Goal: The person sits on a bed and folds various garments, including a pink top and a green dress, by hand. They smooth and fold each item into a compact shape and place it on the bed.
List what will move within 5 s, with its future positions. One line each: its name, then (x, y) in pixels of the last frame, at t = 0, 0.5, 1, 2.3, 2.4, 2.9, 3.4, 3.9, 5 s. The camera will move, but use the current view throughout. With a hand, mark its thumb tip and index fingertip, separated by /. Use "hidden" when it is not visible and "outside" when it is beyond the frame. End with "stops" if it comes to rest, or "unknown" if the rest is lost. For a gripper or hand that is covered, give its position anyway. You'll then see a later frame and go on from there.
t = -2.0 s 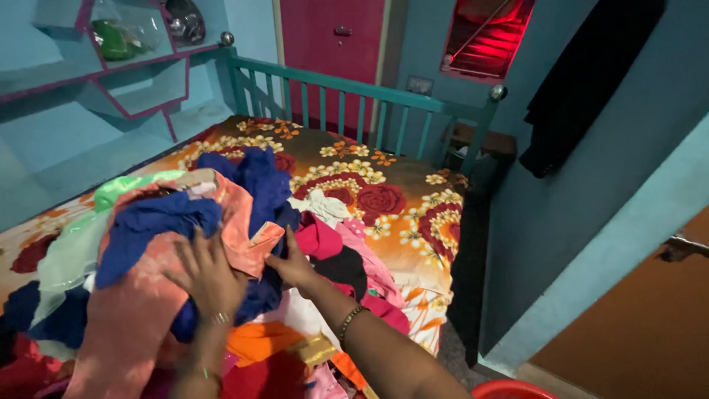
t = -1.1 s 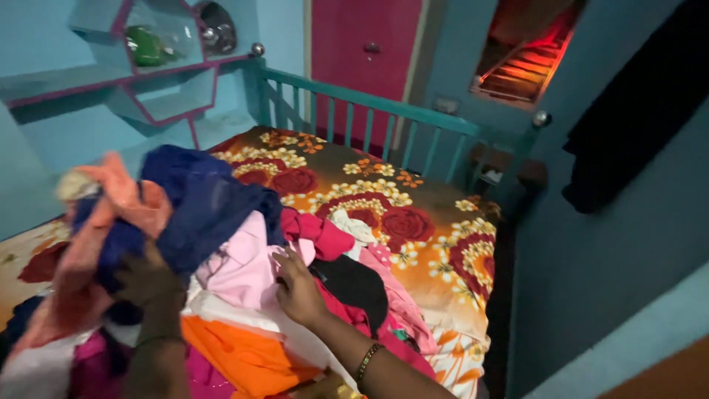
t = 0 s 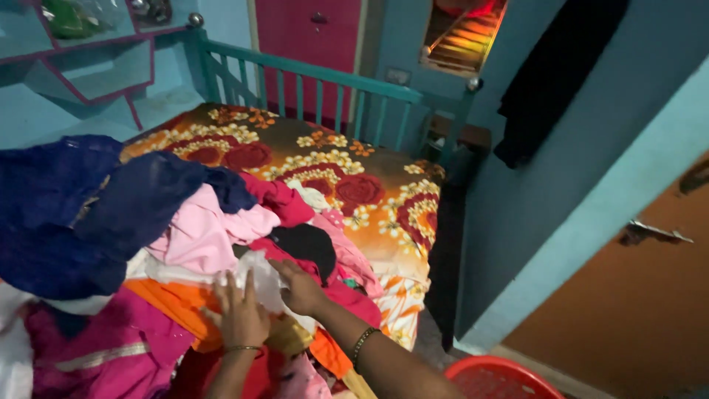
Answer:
red plastic laundry basket: (498, 382) (498, 382) (482, 370) (490, 372) (492, 374) (478, 379) (490, 377) (490, 377) hidden
white tulle dress: (253, 279) (242, 261) (242, 261) (242, 261) (242, 261) (242, 261) (242, 261) (242, 261) (210, 209)
left hand: (260, 309)/(249, 270) (348, 357)/(353, 323) (405, 376)/(424, 358) (392, 353)/(398, 317) (395, 352)/(402, 319) (386, 361)/(398, 331) (400, 348)/(413, 328) (331, 258)/(332, 236) (208, 223)/(174, 209)
right hand: (286, 293)/(272, 260) (385, 368)/(382, 331) outside outside outside outside outside (346, 281)/(345, 272) (224, 197)/(223, 170)

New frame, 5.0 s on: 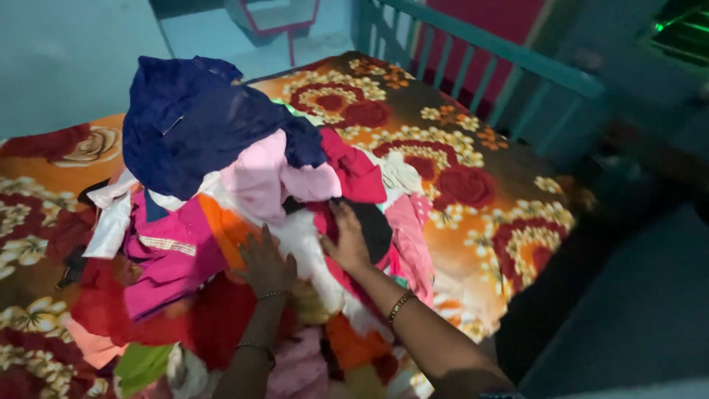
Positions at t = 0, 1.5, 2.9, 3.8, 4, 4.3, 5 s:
light pink top: (266, 177) (239, 216) hidden (321, 125) stops
navy blue dress: (199, 122) (182, 114) (165, 119) (144, 116) (141, 109) (132, 117) (120, 125)
white tulle dress: (299, 244) (301, 123) stops
left hand: (292, 256)/(263, 227) (279, 191)/(235, 190) (226, 179)/(203, 215) (159, 120)/(173, 126) (137, 131)/(159, 136) (134, 132)/(154, 149) (163, 129)/(148, 127)
right hand: (321, 235)/(335, 201) (305, 175)/(288, 148) (248, 159)/(211, 120) (208, 177)/(193, 159) (207, 173)/(190, 161) (222, 165)/(201, 161) (207, 174)/(186, 171)

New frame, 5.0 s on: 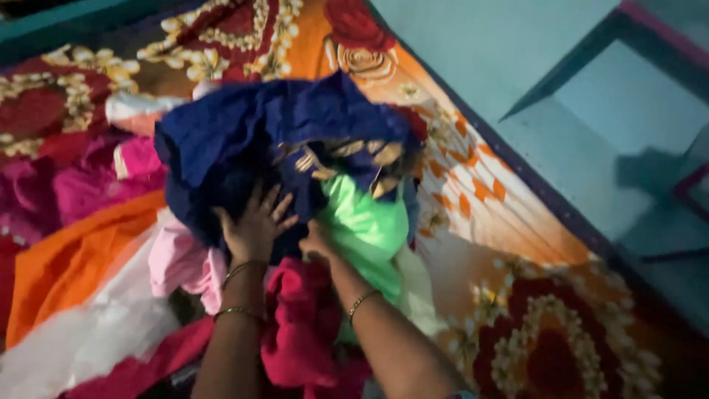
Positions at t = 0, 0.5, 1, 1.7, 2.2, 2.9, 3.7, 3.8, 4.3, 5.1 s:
light pink top: (186, 264) (186, 264) (186, 264) (186, 264) (186, 264) (186, 264) (186, 264) (186, 264) (215, 336) (338, 303)
navy blue dress: (271, 155) (278, 117) (293, 180) (310, 230) (292, 244) (319, 234) (323, 257) (325, 262) (438, 238) (438, 238)
left hand: (213, 208)/(263, 182) (222, 306)/(248, 258) (258, 351)/(221, 336) (213, 396)/(217, 383) outside (185, 392)/(198, 380) outside outside outside (399, 305)/(400, 293)
right hand: (303, 240)/(303, 219) (302, 279)/(311, 266) outside outside outside outside outside outside outside/(211, 389) (430, 335)/(422, 297)

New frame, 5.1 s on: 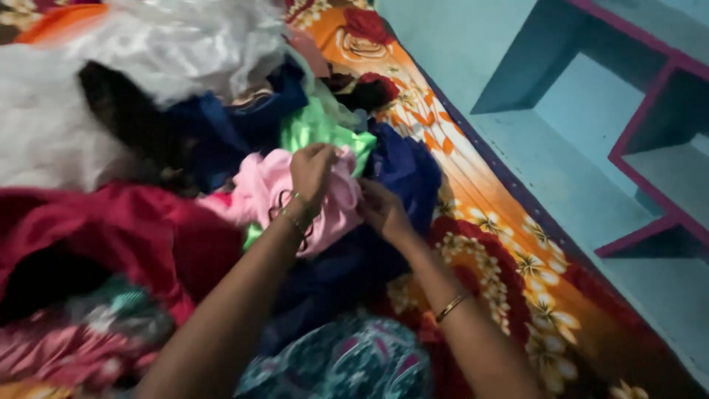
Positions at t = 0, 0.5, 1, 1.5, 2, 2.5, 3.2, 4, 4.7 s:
light pink top: (294, 199) (346, 151) (354, 185) (374, 166) (362, 200) (341, 214) (298, 237) (194, 277) (283, 377)
left hand: (332, 153)/(337, 158) (310, 117)/(315, 114) (352, 176)/(351, 169) (331, 156)/(332, 142) (295, 176)/(297, 157) (306, 181)/(311, 165) (273, 229)/(275, 197) (64, 239)/(24, 206) (270, 342)/(263, 282)
right hand: (356, 203)/(356, 179) (323, 138)/(331, 101) (363, 190)/(364, 168) (346, 183)/(344, 163) (315, 216)/(322, 185) (313, 215)/(333, 167) (271, 247)/(285, 195) (292, 270)/(301, 247) (293, 289)/(288, 278)

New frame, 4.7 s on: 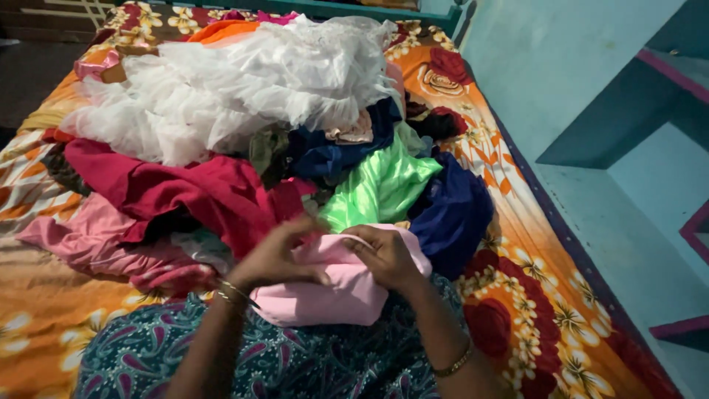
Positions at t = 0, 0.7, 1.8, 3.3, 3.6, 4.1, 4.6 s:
light pink top: (338, 279) (314, 241) (309, 245) (336, 287) (350, 291) stops
left hand: (321, 281)/(326, 235) (277, 230)/(262, 205) (146, 189)/(127, 180) (313, 209)/(321, 201) (322, 221)/(330, 217) (335, 234)/(320, 213) (353, 266)/(362, 264)
right hand: (347, 244)/(344, 236) (385, 232)/(382, 214) (493, 198)/(493, 190) (371, 213)/(368, 198) (363, 228)/(366, 215) (332, 261)/(325, 238) (362, 259)/(362, 211)

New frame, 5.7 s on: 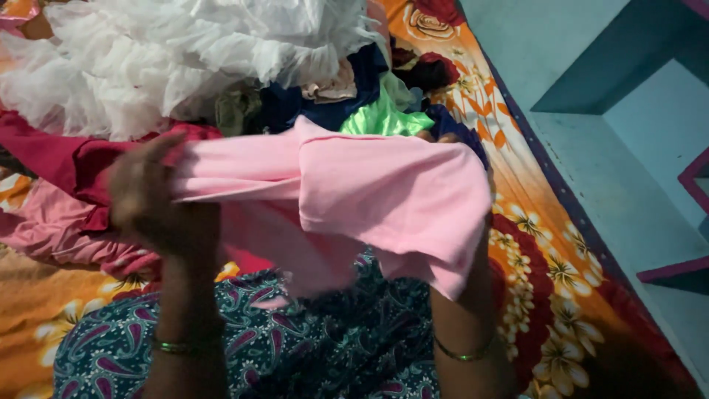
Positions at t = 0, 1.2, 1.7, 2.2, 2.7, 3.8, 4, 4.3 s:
light pink top: (332, 199) (348, 239) (352, 300) (365, 311) (346, 298) (310, 309) (304, 310) (311, 310)
left hand: (224, 178)/(210, 150) (235, 240)/(241, 230) (285, 349)/(282, 297) (411, 346)/(404, 286) (363, 349)/(353, 293) (321, 285)/(335, 278) (324, 297)/(313, 276) (325, 299)/(324, 281)
right hand: (452, 157)/(447, 134) (514, 227)/(491, 203) (502, 319)/(476, 301) (483, 343)/(474, 310) (390, 312)/(388, 273) (371, 326)/(362, 291) (340, 363)/(326, 330) (389, 285)/(391, 256)

